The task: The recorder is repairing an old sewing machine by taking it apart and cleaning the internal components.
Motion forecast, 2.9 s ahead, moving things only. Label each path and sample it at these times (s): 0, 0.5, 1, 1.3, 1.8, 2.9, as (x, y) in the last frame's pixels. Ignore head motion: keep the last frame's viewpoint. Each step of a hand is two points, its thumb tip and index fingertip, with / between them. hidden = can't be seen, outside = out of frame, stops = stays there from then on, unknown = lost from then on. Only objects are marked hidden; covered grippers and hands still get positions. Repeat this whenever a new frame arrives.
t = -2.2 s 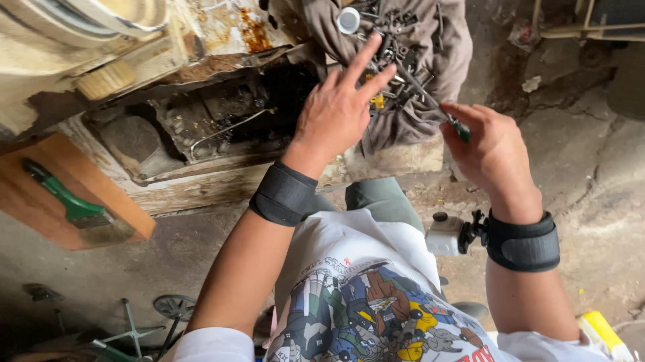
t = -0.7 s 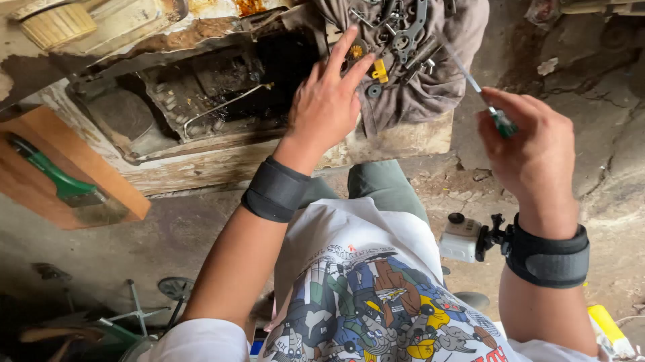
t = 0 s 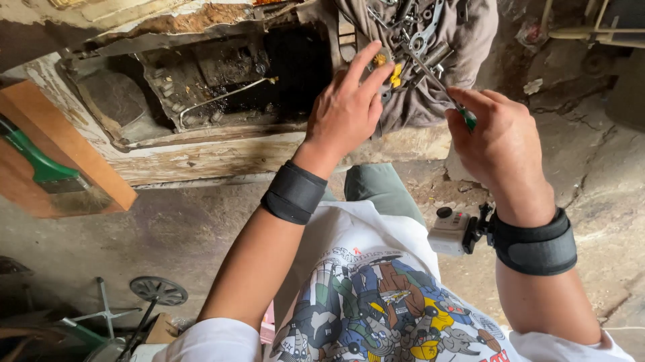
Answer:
green-handled screwdriver: (443, 88) (454, 94) (488, 122) (458, 181) outside outside
small metal screw: hidden hidden (420, 121) (362, 243) outside hidden
left hand: (376, 93)/(389, 63) (398, 38)/(400, 29) (414, 122)/(415, 113) (366, 238)/(360, 238) outside outside
right hand: (450, 111)/(450, 90) (460, 121)/(464, 98) (489, 148)/(496, 126) (462, 213)/(469, 197) outside outside

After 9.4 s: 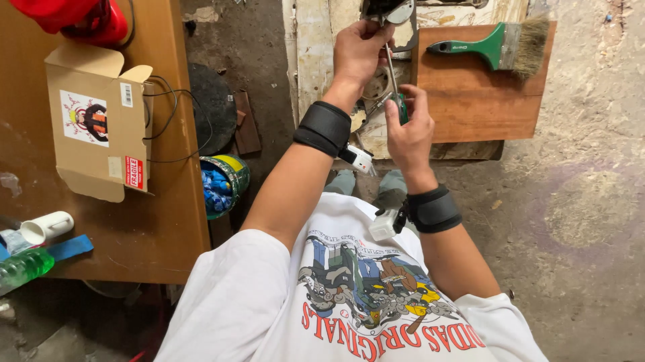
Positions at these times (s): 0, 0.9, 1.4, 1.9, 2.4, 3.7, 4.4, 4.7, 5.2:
right hand: (394, 101)/(393, 93) (403, 94)/(395, 91) (392, 100)/(400, 91) (407, 95)/(400, 90) (390, 93)/(396, 86) (387, 96)/(390, 90) (391, 98)/(397, 86) (405, 96)/(397, 89) (391, 106)/(393, 93)

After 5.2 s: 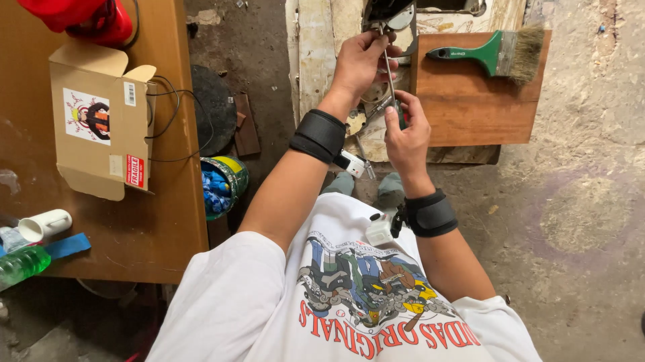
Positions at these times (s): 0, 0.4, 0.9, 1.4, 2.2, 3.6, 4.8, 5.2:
right hand: (389, 108)/(391, 95) (386, 110)/(394, 93) (386, 107)/(394, 91) (386, 107)/(395, 91) (386, 103)/(390, 89) (385, 102)/(392, 84) (393, 101)/(399, 88) (405, 96)/(388, 95)

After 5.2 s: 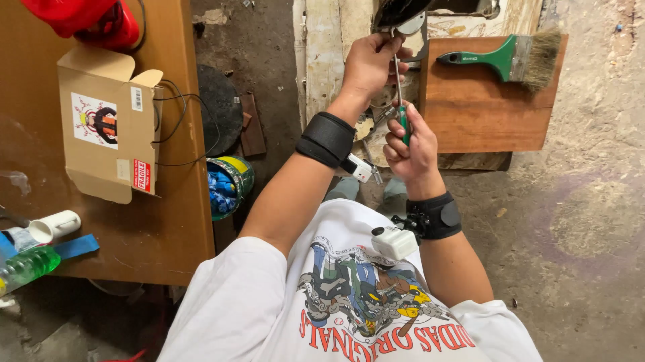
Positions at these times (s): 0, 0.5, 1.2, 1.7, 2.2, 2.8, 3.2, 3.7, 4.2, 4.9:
right hand: (413, 106)/(397, 106) (404, 108)/(404, 102) (403, 112)/(405, 102) (398, 114)/(404, 102) (402, 112)/(399, 103) (408, 108)/(397, 103) (398, 111)/(402, 103) (393, 115)/(404, 100) (413, 110)/(406, 102) (406, 111)/(398, 103)

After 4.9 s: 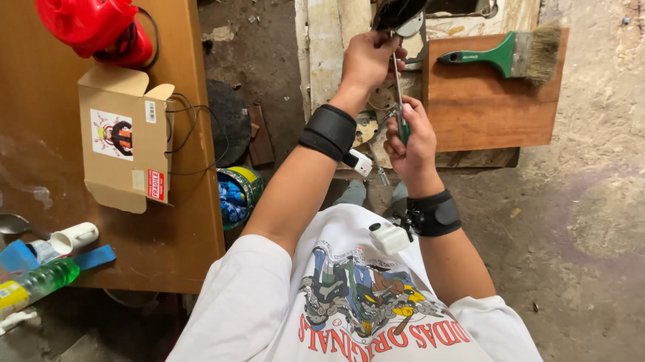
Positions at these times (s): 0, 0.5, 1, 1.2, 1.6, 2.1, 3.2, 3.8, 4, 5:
left hand: (397, 37)/(402, 42) (398, 38)/(403, 44) (397, 37)/(401, 46) (398, 44)/(401, 46) (397, 42)/(398, 46) (397, 40)/(398, 42) (396, 41)/(400, 43) (396, 41)/(400, 46) (397, 41)/(401, 45) (377, 95)/(372, 80)

